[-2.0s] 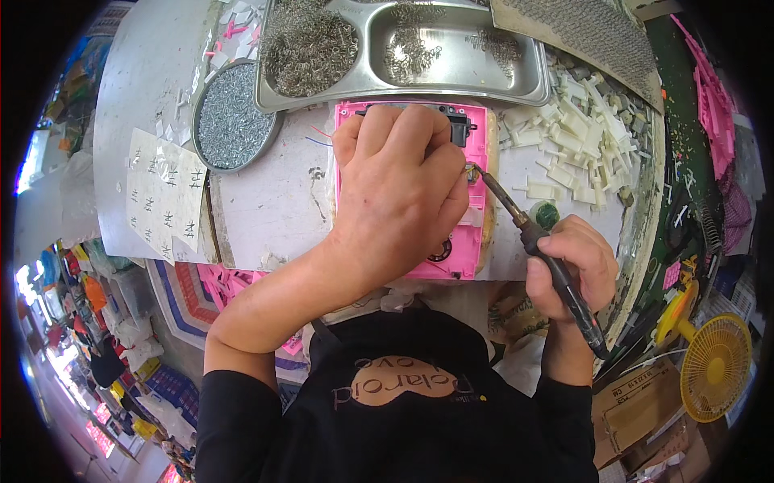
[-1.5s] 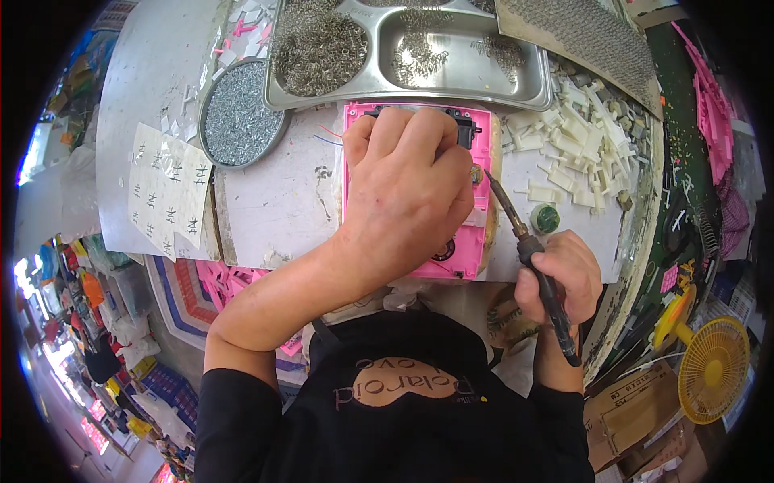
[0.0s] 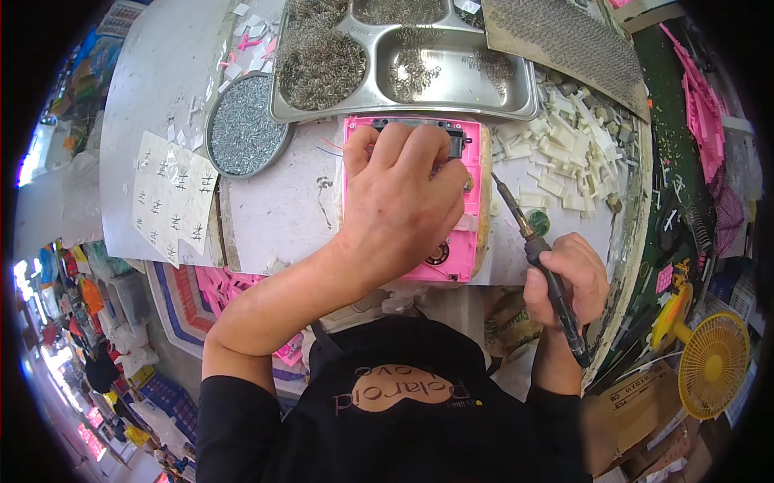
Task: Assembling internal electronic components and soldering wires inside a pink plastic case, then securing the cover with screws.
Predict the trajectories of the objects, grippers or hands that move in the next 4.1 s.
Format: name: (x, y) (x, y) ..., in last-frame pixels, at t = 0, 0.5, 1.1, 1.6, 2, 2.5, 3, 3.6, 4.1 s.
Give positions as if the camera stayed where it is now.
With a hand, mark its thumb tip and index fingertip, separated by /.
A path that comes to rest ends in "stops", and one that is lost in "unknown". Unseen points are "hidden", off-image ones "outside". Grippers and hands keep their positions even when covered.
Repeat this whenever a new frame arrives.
black soldering iron: (543, 262) (555, 255) (473, 130) (453, 113) (449, 165) (534, 211) (496, 240) (502, 237) (493, 230)
red and blue wire pair: (330, 149) (367, 164) (384, 163) (399, 163) (412, 163) (421, 160) stops
left hand: (452, 190)/(448, 183) (357, 190)/(351, 151) (408, 159)/(405, 152) (409, 168)/(409, 163) (396, 165)/(391, 161) (408, 166)/(401, 164) stops
right hand: (529, 264)/(547, 254) (540, 260)/(563, 247) (438, 164)/(452, 92) (414, 147)/(431, 70) (432, 195)/(431, 158) (509, 226)/(550, 193) (480, 243)/(496, 225) (489, 241)/(499, 224) (482, 234)/(489, 217)

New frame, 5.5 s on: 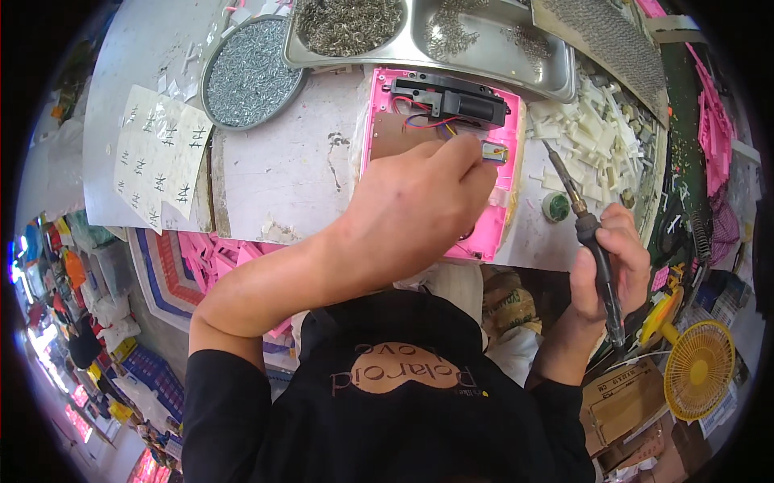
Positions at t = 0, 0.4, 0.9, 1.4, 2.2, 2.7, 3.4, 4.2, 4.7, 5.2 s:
black soldering iron: (591, 239) (597, 243) (603, 241) (605, 260) (558, 261) (586, 267) (588, 267) (560, 268) (640, 307) (698, 283)
left hand: (469, 196)/(476, 183) (476, 187)/(479, 178) (482, 186)/(483, 181) (459, 199)/(470, 189) (445, 206)/(456, 197) (443, 207)/(453, 198) (455, 208)/(465, 201) (451, 210)/(458, 204) (447, 211)/(458, 204) (438, 208)/(449, 201)
right hand: (577, 250)/(603, 233) (577, 250)/(605, 234) (582, 248)/(609, 229) (582, 266)/(611, 246) (544, 270)/(551, 244) (572, 279)/(584, 250) (573, 281)/(585, 251) (543, 276)/(552, 250) (634, 316)/(646, 300) (705, 289)/(704, 292)

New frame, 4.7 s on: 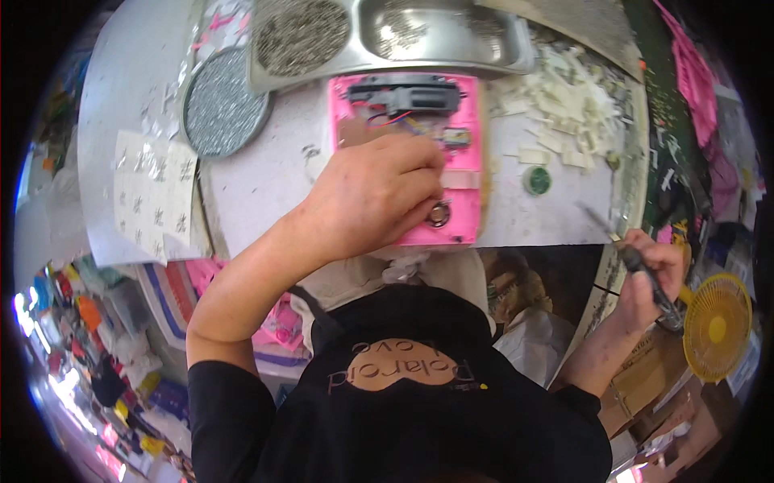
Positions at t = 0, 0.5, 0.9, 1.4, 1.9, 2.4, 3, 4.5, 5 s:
black soldering iron: (636, 263) (703, 230) (698, 194) (698, 194) (698, 194) (698, 194) (698, 194) hidden hidden
pink plastic case cover: hidden hidden hidden hidden hidden hidden hidden (687, 138) (362, 109)
left hand: (423, 202)/(431, 193) (413, 200)/(421, 191) (399, 202)/(419, 190) (415, 196)/(427, 174) (436, 171)/(446, 135) (432, 173)/(444, 136) (420, 176)/(432, 137) (433, 131)/(456, 124) (247, 168)/(244, 30)
right hand: (636, 274)/(646, 255) (711, 235)/(711, 238) (657, 222)/(654, 199) (460, 140)/(485, 141) (473, 133)/(485, 143) (473, 138)/(486, 141) (522, 100)/(527, 101) (715, 250)/(714, 226) (617, 116)/(564, 76)

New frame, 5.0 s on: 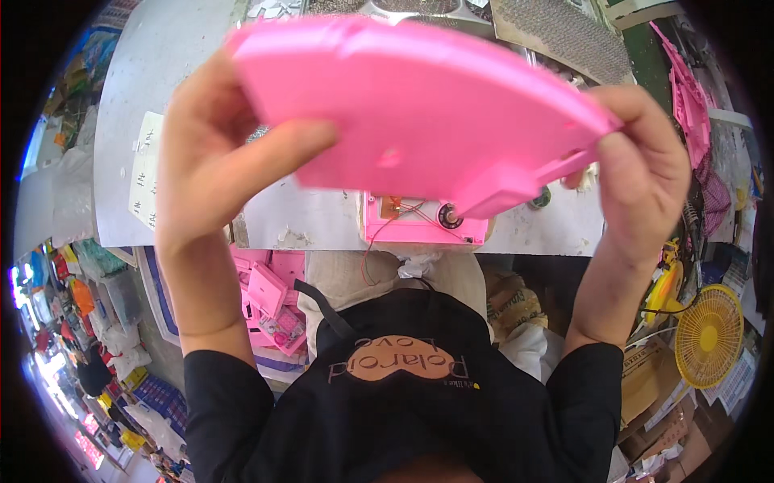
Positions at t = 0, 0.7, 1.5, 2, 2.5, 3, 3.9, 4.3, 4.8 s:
pink plastic case cover: (417, 115) (275, 121) (297, 143) (297, 150) (294, 153) (296, 151) (337, 112) (441, 162) (426, 168)
left hand: (336, 139)/(310, 33) (227, 143)/(238, 120) (260, 161)/(271, 142) (261, 171)/(270, 151) (259, 179)/(267, 150) (254, 178)/(266, 148) (279, 132)/(294, 105) (420, 171)/(377, 96) (397, 180)/(361, 115)
right hand: (601, 133)/(563, 104) (439, 194)/(460, 190) (454, 226)/(474, 217) (454, 224)/(467, 222) (457, 223)/(469, 220) (472, 205)/(482, 191) (502, 154)/(510, 140) (497, 208)/(523, 169) (475, 212)/(485, 177)

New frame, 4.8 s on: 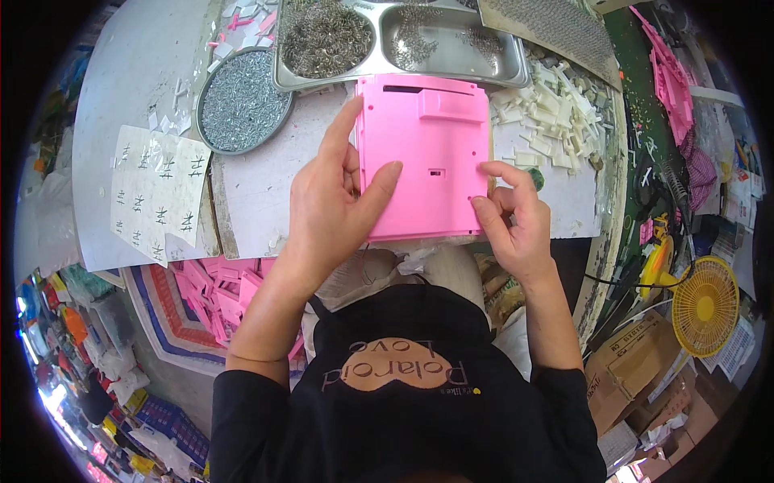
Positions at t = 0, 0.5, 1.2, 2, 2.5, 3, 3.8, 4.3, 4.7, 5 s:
left hand: (394, 172)/(354, 106) (376, 198)/(366, 160) (228, 113)/(224, 112) (380, 110)/(350, 119) (243, 119)/(228, 118) (229, 107)/(223, 106) (462, 201)/(453, 194) (286, 112)/(269, 100) (229, 103)/(228, 98) (258, 102)/(256, 96)
right hand: (473, 201)/(482, 166) (476, 202)/(468, 162) (251, 81)/(254, 73) (477, 89)/(476, 87) (457, 54)/(460, 47) (232, 65)/(244, 57) (476, 161)/(478, 143) (573, 47)/(568, 24) unknown

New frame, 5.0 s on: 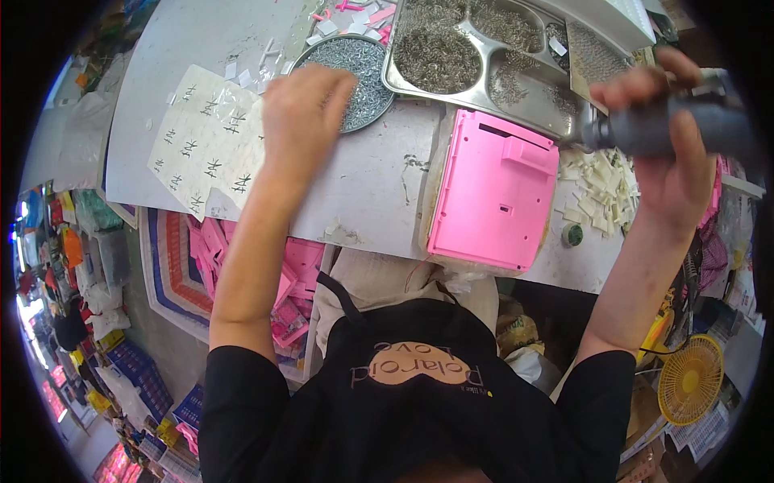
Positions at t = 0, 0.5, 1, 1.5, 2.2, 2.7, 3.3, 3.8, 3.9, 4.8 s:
grey electric screwdriver: (671, 129) (683, 332) (677, 335) (640, 339) (640, 310) (673, 219) (680, 155) (618, 168) (621, 148) (569, 93)
left hand: (359, 92)/(356, 85) (494, 253)/(500, 245) (497, 251)/(501, 249) (486, 223)/(473, 219) (483, 228)/(475, 224) (480, 231)/(473, 226) (484, 228)/(489, 220) (451, 202)/(453, 186) (436, 171)/(434, 153) (392, 137)/(372, 144)
right hand: (690, 139)/(654, 50) (667, 380)/(692, 334) (652, 386)/(679, 338) (572, 331)/(601, 308) (567, 284)/(590, 268) (622, 201)/(634, 192) (667, 173)/(663, 132) (626, 231)/(597, 159) (630, 187)/(601, 127) (491, 85)/(504, 88)

